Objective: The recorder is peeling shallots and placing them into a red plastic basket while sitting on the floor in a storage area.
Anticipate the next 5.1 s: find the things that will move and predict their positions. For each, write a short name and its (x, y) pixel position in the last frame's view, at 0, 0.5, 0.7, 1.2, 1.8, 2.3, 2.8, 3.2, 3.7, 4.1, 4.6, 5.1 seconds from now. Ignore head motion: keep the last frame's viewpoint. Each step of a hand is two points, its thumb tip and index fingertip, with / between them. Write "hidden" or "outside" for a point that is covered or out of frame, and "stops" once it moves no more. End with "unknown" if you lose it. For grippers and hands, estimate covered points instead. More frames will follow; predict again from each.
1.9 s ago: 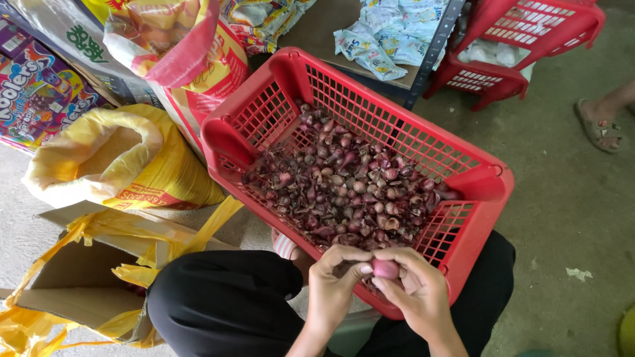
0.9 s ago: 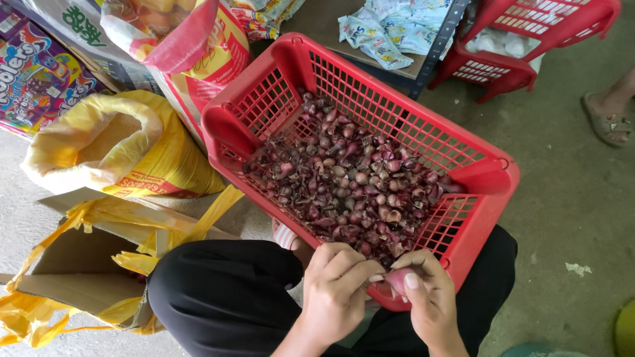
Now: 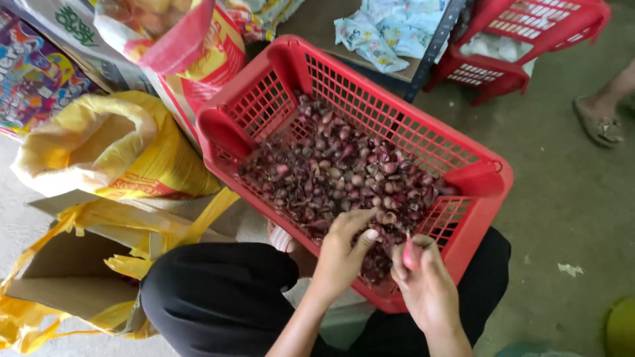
pink-purple shallot: (411, 255) (397, 262) (410, 278) (382, 260) (383, 265) (384, 261) (378, 243) (380, 246) (374, 251) (374, 248) (372, 244) (373, 243)
left hand: (375, 237)/(376, 216) (389, 245)/(408, 260) (411, 268)/(424, 272) (396, 277)/(387, 243) (384, 268)/(378, 246) (387, 274)/(383, 240) (375, 253)/(378, 231) (383, 261)/(377, 232) (362, 237)/(379, 248) (357, 235)/(381, 244) (360, 242)/(372, 240) (363, 243)/(370, 238)
right hand: (427, 258)/(413, 243) (394, 276)/(409, 261) (405, 280)/(422, 280) (403, 277)/(401, 257) (394, 273)/(399, 264) (409, 265)/(408, 258) (391, 250)/(391, 230) (393, 251)/(395, 238) (392, 248)/(393, 235) (407, 245)/(399, 219) (375, 258)/(386, 244) (373, 260)/(385, 241)

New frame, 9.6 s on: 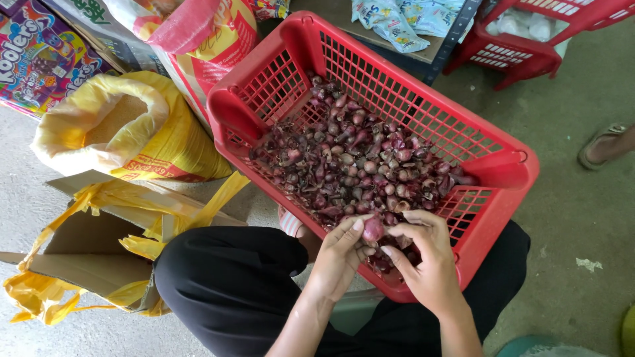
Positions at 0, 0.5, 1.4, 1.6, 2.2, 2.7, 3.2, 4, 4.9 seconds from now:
pink-purple shallot: (373, 230) (381, 235) (375, 230) (372, 228) (380, 234) (378, 230) (382, 231) stops
left hand: (357, 224)/(374, 218) (372, 233)/(384, 225) (362, 225)/(379, 226) (356, 223)/(374, 222) (367, 231)/(385, 227) (361, 226)/(377, 218) (371, 234)/(382, 224) (374, 235)/(389, 227) (371, 233)/(387, 226)

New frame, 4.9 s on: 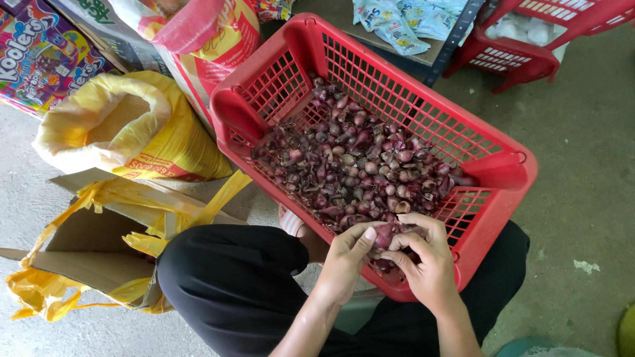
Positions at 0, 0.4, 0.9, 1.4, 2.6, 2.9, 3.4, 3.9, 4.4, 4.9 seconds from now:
pink-purple shallot: (383, 235) (376, 233) (378, 236) (371, 231) (378, 237) (381, 238) (358, 225) (374, 237) (362, 235) (365, 255)
left hand: (371, 233)/(386, 226) (359, 227)/(378, 217) (368, 233)/(381, 229) (363, 228)/(377, 221) (361, 231)/(376, 222) (369, 236)/(383, 227) (358, 226)/(359, 217) (377, 242)/(379, 229) (353, 225)/(361, 232) (372, 240)/(357, 255)
right hand: (384, 252)/(392, 244) (391, 246)/(399, 226) (382, 251)/(388, 242) (393, 243)/(398, 227) (380, 254)/(387, 245) (386, 253)/(390, 245) (392, 249)/(399, 240) (378, 253)/(389, 243) (390, 248)/(394, 238) (373, 257)/(372, 252)

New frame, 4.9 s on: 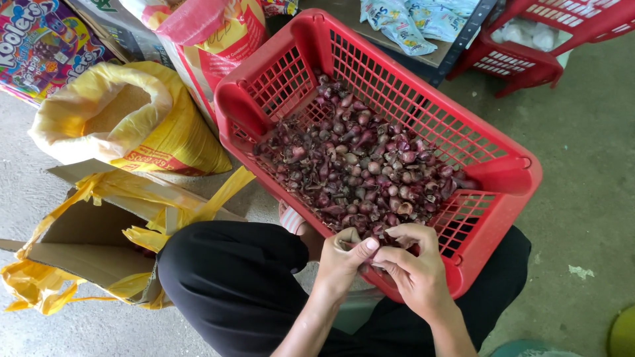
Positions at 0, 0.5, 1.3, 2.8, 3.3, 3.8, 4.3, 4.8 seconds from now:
small dark purple shallot: hidden hidden hidden hidden (330, 137) (372, 163) (368, 188) (366, 208)
left hand: (375, 241)/(359, 256) (371, 234)/(365, 253) (274, 227)/(279, 225) unknown
right hand: (376, 259)/(376, 254) (381, 258)/(384, 252) (401, 245)/(409, 239) (326, 121)/(333, 111) (326, 140)/(328, 131) (364, 165)/(361, 165) (354, 260)/(352, 256) (364, 210)/(366, 199)

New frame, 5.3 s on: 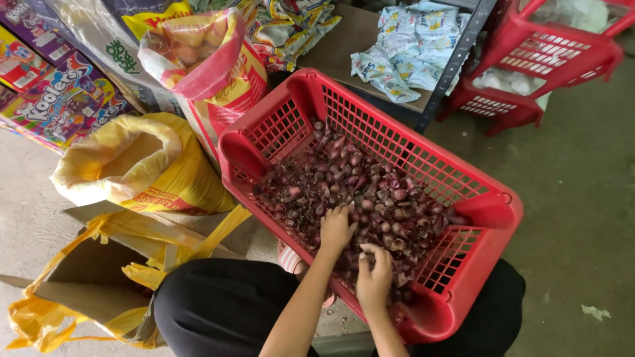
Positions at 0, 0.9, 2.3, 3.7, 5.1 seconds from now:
small dark purple shallot: (368, 258) (373, 298) (379, 310) (382, 291) (373, 291)
left hand: (353, 225)/(349, 208) (379, 306)/(378, 286) (380, 318)/(376, 292) (368, 284)/(382, 278) (361, 279)/(373, 297)
right hand: (363, 256)/(363, 246) (378, 292)/(377, 289) (388, 313)/(389, 306) (388, 292)/(395, 286) (372, 303)/(383, 292)

